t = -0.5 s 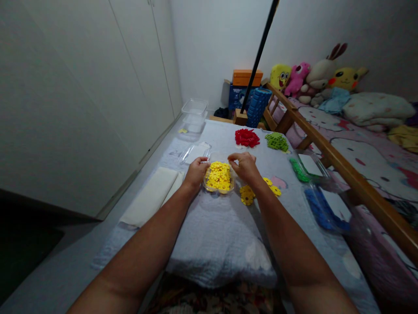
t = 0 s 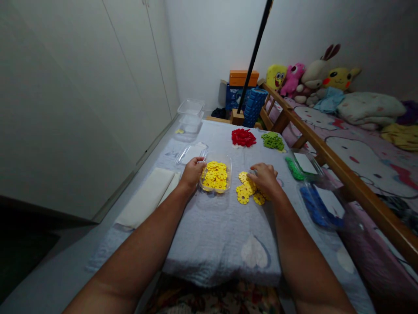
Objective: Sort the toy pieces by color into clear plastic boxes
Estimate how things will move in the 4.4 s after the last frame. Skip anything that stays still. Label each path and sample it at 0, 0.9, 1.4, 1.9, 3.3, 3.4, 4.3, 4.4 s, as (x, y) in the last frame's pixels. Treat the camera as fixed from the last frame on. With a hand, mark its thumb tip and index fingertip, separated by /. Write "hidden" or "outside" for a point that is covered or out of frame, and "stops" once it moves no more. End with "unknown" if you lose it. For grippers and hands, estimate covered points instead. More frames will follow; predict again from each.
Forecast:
yellow flower-shaped toy piece: hidden (242, 166) (219, 169) (214, 172) hidden hidden hidden hidden
right hand: (249, 174)/(249, 171) (246, 166)/(248, 168) (222, 169)/(220, 166) (219, 170)/(214, 169) unknown

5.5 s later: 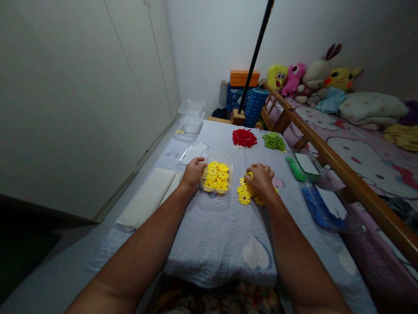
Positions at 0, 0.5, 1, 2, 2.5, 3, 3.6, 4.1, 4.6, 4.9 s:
yellow flower-shaped toy piece: (244, 181) (242, 182) (239, 169) hidden hidden hidden hidden hidden hidden hidden
yellow flower-shaped toy piece: hidden hidden hidden hidden (247, 176) (244, 171) (221, 172) (212, 179) hidden hidden
right hand: (247, 175)/(245, 174) (245, 180)/(243, 180) (241, 169)/(243, 170) (245, 170)/(242, 168) (246, 177)/(247, 174) (246, 169)/(244, 171) (224, 174)/(222, 171) (216, 181)/(211, 181) (240, 171)/(237, 170) (252, 179)/(246, 175)

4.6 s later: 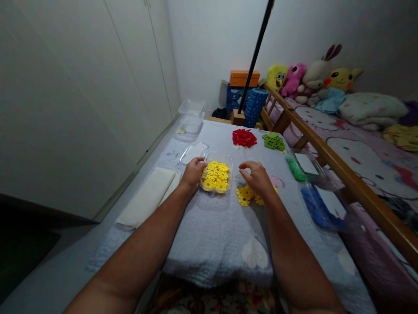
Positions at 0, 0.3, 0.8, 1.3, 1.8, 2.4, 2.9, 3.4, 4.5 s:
yellow flower-shaped toy piece: hidden hidden hidden hidden hidden (238, 180) (233, 168) (217, 172) hidden
pile of yellow toy pieces: (250, 194) (250, 194) (250, 194) (254, 190) (256, 183) (253, 180) stops
right hand: (240, 171)/(237, 170) (252, 179)/(246, 175) (253, 183)/(247, 182) (238, 199)/(245, 178) (236, 185)/(241, 175) (239, 183)/(238, 178) (238, 169)/(234, 169) (221, 173)/(217, 172) (254, 168)/(253, 165)

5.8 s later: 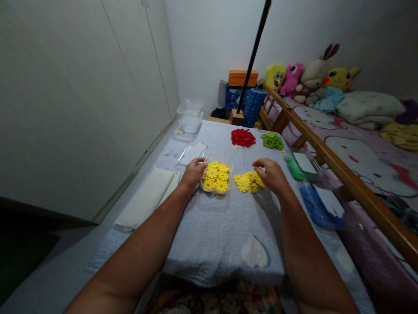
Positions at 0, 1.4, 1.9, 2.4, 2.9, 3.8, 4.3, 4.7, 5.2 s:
yellow flower-shaped toy piece: hidden hidden hidden hidden (262, 181) (220, 170) hidden hidden hidden
right hand: (255, 168)/(250, 167) (236, 166)/(233, 168) (225, 163)/(223, 166) (257, 167)/(253, 165) (261, 186)/(260, 180) (225, 172)/(221, 171) (234, 168)/(231, 167) (262, 180)/(260, 176) (263, 184)/(261, 184)

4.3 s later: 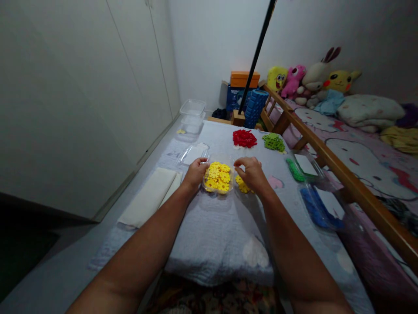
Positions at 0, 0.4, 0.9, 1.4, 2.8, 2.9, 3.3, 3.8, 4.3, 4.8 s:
yellow flower-shaped toy piece: hidden hidden (262, 181) (229, 170) hidden hidden hidden hidden hidden hidden
yellow flower-shaped toy piece: hidden hidden hidden hidden (261, 179) (263, 179) (264, 175) (225, 168) hidden hidden
right hand: (236, 169)/(233, 167) (263, 181)/(261, 177) (265, 185)/(262, 185) (234, 172)/(230, 169) (260, 183)/(260, 177) (261, 183)/(262, 178) (265, 177)/(262, 178) (228, 166)/(226, 167) (247, 165)/(244, 165) (259, 178)/(258, 176)

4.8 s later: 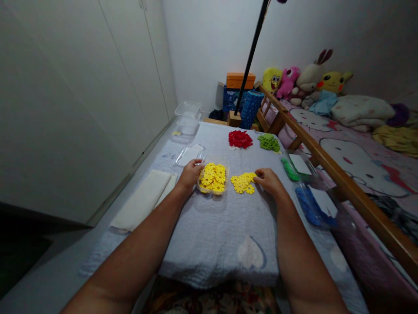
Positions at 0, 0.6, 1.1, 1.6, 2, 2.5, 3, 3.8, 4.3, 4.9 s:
yellow flower-shaped toy piece: (253, 176) (257, 177) (220, 165) (213, 166) hidden hidden hidden hidden hidden hidden
yellow flower-shaped toy piece: hidden hidden hidden hidden hidden (256, 176) (238, 166) hidden hidden hidden
right hand: (255, 178)/(254, 176) (259, 176)/(261, 177) (225, 163)/(223, 164) (217, 164)/(215, 166) (251, 167)/(247, 165) (255, 179)/(254, 177) (243, 167)/(242, 168) (234, 166)/(230, 166) (246, 182)/(244, 176) (247, 180)/(251, 180)

